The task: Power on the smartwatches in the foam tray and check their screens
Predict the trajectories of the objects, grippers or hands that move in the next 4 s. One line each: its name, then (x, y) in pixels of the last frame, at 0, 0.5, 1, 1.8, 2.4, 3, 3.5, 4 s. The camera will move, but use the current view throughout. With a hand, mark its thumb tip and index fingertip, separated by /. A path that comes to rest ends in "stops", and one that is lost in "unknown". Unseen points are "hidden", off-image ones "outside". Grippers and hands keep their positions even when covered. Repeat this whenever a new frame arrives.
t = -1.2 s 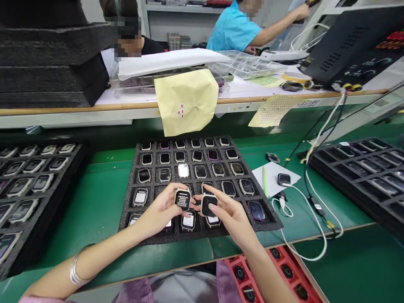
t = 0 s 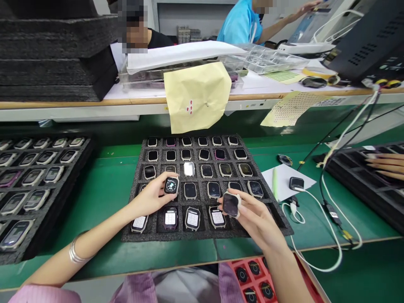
silver smartwatch: (171, 185) (177, 195) (180, 203) (178, 199) (182, 196) (185, 199) (179, 197) (180, 201)
silver smartwatch: (231, 205) (217, 201) (213, 203) (211, 203) (210, 200) (214, 203) (211, 203) (214, 208)
left hand: (176, 194)/(179, 178) (185, 199)/(190, 187) (186, 207)/(191, 199) (184, 203)/(189, 198) (190, 204)/(190, 181) (190, 203)/(192, 189) (190, 205)/(189, 191) (187, 209)/(192, 194)
right hand: (238, 203)/(230, 190) (225, 201)/(215, 185) (220, 205)/(212, 188) (217, 204)/(208, 187) (216, 200)/(207, 184) (216, 203)/(211, 184) (219, 202)/(213, 181) (220, 210)/(213, 192)

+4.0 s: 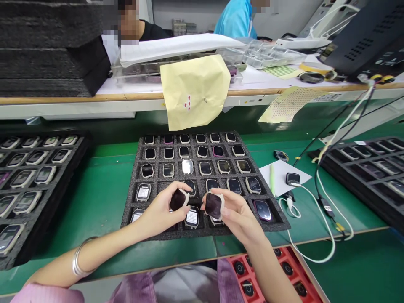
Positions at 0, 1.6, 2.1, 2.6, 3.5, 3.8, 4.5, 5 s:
silver smartwatch: (179, 199) hidden hidden (178, 155) (189, 164) (187, 168) (185, 174) (170, 187)
silver smartwatch: (214, 205) hidden hidden (201, 152) (211, 161) (214, 169) (240, 207) (242, 213)

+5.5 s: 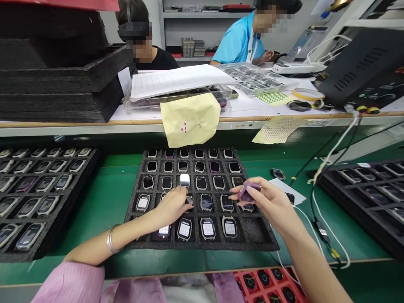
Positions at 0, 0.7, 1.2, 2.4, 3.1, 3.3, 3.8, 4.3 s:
purple smartwatch: (248, 191) (214, 171) (207, 177) (211, 178) (235, 189) (231, 191) (211, 173) (207, 173)
silver smartwatch: (187, 201) (184, 177) (182, 182) (183, 182) (191, 191) (189, 190) (186, 176) (183, 176)
left hand: (191, 205)/(188, 202) (192, 173)/(195, 167) (192, 189)/(193, 169) (189, 189)/(193, 173) (192, 193)/(188, 177) (195, 191)/(187, 175) (186, 181)/(187, 168) (183, 181)/(186, 170)
right hand: (245, 186)/(242, 187) (220, 172)/(208, 158) (217, 178)/(203, 164) (214, 184)/(203, 168) (220, 196)/(202, 175) (217, 193)/(200, 174) (211, 173)/(201, 163) (207, 178)/(199, 162)

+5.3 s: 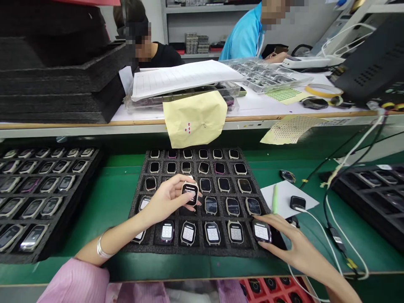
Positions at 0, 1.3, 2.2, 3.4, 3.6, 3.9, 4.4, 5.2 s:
silver smartwatch: (189, 194) hidden (192, 209) stops
silver smartwatch: (211, 205) (215, 211) (203, 180) (195, 185) (194, 188) stops
silver smartwatch: (253, 206) (245, 174) (232, 171) (226, 182) (225, 183) (224, 184) stops
left hand: (196, 193)/(195, 184) (214, 210)/(212, 205) (206, 172)/(208, 170) (202, 190)/(204, 178) (198, 191)/(203, 185) (198, 193)/(202, 187) (196, 189)/(199, 184) (197, 190)/(201, 183)
right hand: (258, 237)/(251, 216) (240, 175)/(235, 165) (239, 170)/(226, 156) (237, 183)/(221, 166) (233, 185)/(219, 169) (231, 187)/(218, 170) (228, 189)/(216, 171) (225, 194)/(217, 173)

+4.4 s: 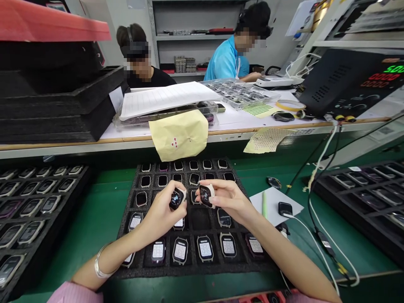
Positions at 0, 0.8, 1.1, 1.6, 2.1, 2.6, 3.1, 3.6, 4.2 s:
silver smartwatch: (177, 199) (177, 200) (178, 195) (180, 193) (181, 195) (183, 202) (189, 206) (200, 209) (197, 232)
silver smartwatch: (206, 195) (206, 196) (201, 193) (204, 190) (205, 193) (215, 205) (246, 220) hidden hidden
silver smartwatch: (224, 218) (224, 218) (224, 218) (224, 218) (224, 218) (224, 218) (224, 218) (222, 217) (226, 234)
left hand: (182, 201)/(185, 195) (184, 202)/(187, 194) (189, 201)/(186, 181) (178, 194)/(185, 179) (181, 199)/(187, 182) (189, 207)/(190, 191) (197, 217)/(195, 195) (204, 222)/(207, 203) (207, 242)/(202, 221)
right hand: (210, 200)/(199, 182) (208, 204)/(200, 184) (205, 194)/(194, 178) (204, 190)/(197, 173) (203, 191)/(197, 175) (214, 215)/(205, 186) (247, 227)/(239, 206) (218, 217)/(216, 213) (220, 244)/(221, 234)

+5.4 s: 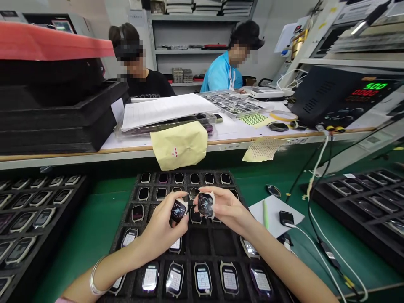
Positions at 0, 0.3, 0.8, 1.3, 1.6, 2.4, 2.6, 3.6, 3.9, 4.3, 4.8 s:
silver smartwatch: (179, 210) (178, 213) (174, 212) (173, 211) (172, 208) (173, 205) (175, 208) (176, 210) (180, 217) (182, 220) (181, 214)
silver smartwatch: (206, 204) (203, 208) (202, 214) (204, 214) (203, 211) (200, 205) (202, 204) (209, 217) (223, 237) (226, 240) (226, 240)
silver smartwatch: (233, 204) (233, 204) (233, 204) (233, 204) (233, 204) (233, 204) (233, 204) (233, 204) (233, 204) (233, 204) (231, 214)
left hand: (184, 214)/(188, 195) (184, 219)/(190, 200) (182, 218)/(186, 200) (179, 214)/(186, 197) (179, 213)/(186, 195) (176, 209)/(182, 190) (174, 210)/(181, 192) (180, 213)/(184, 194) (186, 214)/(189, 202) (188, 220)/(192, 205) (192, 220)/(193, 199)
right hand: (213, 208)/(200, 189) (210, 213)/(198, 194) (209, 217)/(196, 199) (208, 217)/(196, 199) (207, 215)/(196, 197) (205, 201)/(193, 187) (205, 200)/(194, 184) (210, 228)/(200, 197) (225, 244)/(216, 226) (230, 240)/(222, 222) (228, 212)/(228, 213)

